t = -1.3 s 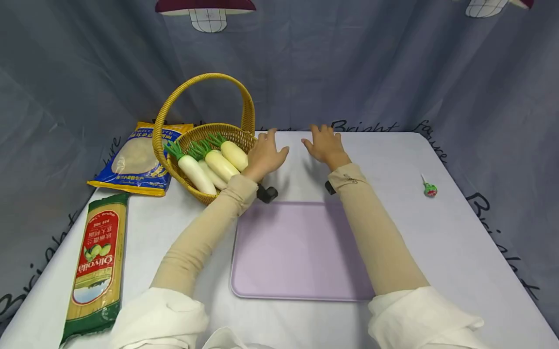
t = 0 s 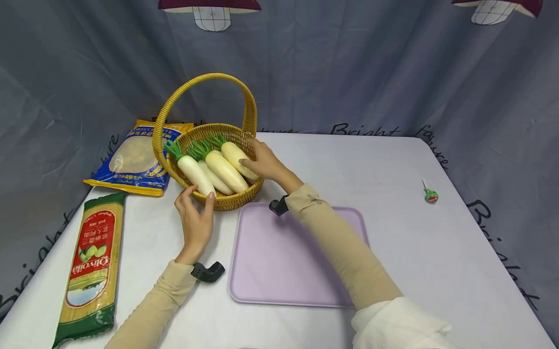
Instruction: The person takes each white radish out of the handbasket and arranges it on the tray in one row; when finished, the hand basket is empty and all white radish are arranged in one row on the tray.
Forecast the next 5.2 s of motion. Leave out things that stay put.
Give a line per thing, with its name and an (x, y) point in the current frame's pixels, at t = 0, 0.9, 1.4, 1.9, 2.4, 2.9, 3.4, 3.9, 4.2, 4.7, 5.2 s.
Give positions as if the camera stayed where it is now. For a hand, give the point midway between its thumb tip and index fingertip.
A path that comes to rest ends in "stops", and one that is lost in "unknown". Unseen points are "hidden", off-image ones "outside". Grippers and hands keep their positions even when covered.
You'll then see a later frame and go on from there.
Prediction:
yellowish-white radish with green top: (237, 158) (236, 158) (237, 158) (238, 155) (237, 151) (238, 158) (259, 221) (256, 257) (247, 258) stops
right hand: (247, 149) (238, 156) (238, 155) (239, 151) (242, 144) (248, 149) (269, 212) (264, 251) (252, 253) (249, 256) (254, 255)

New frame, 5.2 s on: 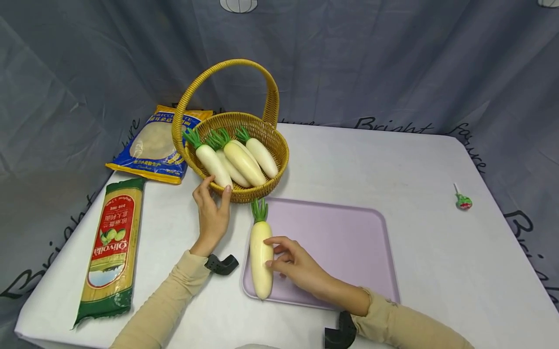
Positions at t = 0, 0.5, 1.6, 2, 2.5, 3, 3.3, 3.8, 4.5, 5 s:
right hand: (270, 255) (274, 235) (259, 137) (251, 147) (250, 154) (247, 152) (243, 153) (243, 153) (246, 149) (252, 149)

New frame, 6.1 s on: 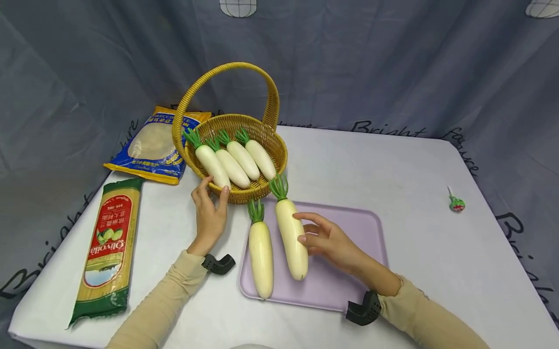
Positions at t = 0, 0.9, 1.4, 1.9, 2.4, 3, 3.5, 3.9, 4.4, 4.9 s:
yellowish-white radish with green top: (291, 236) (281, 256) stops
right hand: (301, 228) (289, 248) (290, 255) (291, 250) (280, 230) (271, 172) (264, 145) (260, 145) (263, 152) (262, 154)

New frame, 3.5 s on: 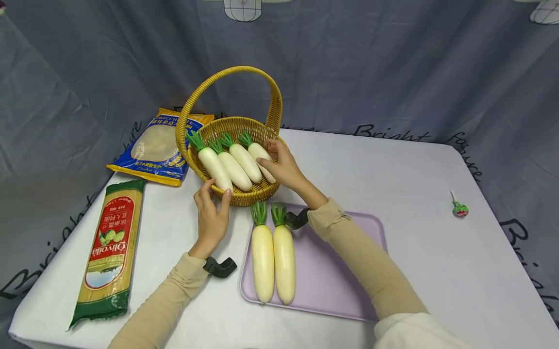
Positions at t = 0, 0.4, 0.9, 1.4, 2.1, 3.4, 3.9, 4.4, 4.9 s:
white radish with green top: (261, 161) (261, 161) (262, 161) (261, 160) (260, 159) (252, 155) (255, 147) (267, 156) (298, 199)
right hand: (267, 148) (263, 148) (265, 155) (265, 157) (265, 154) (259, 148) (266, 142) (281, 152) (313, 198)

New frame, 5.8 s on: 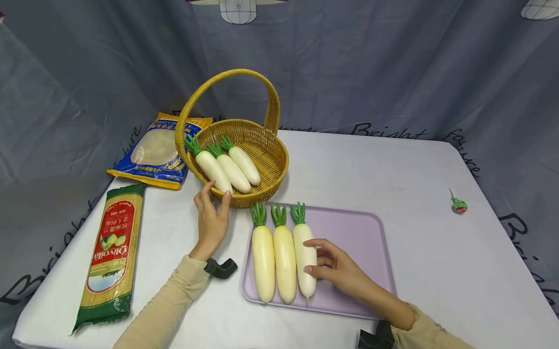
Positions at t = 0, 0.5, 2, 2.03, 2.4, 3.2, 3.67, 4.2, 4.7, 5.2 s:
right hand: (311, 258) (304, 265) (289, 212) (288, 210) (275, 184) (256, 152) (252, 152) (252, 156) (254, 159) (251, 163)

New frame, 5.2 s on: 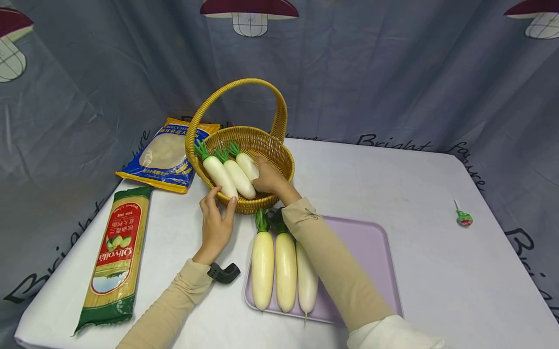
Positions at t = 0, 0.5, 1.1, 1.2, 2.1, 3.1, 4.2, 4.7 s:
white radish with green top: (249, 169) (250, 169) (250, 169) (250, 170) (247, 168) (249, 156) (327, 217) (333, 255)
right hand: (258, 169) (258, 170) (253, 167) (253, 167) (252, 163) (261, 153) (343, 219) (346, 259)

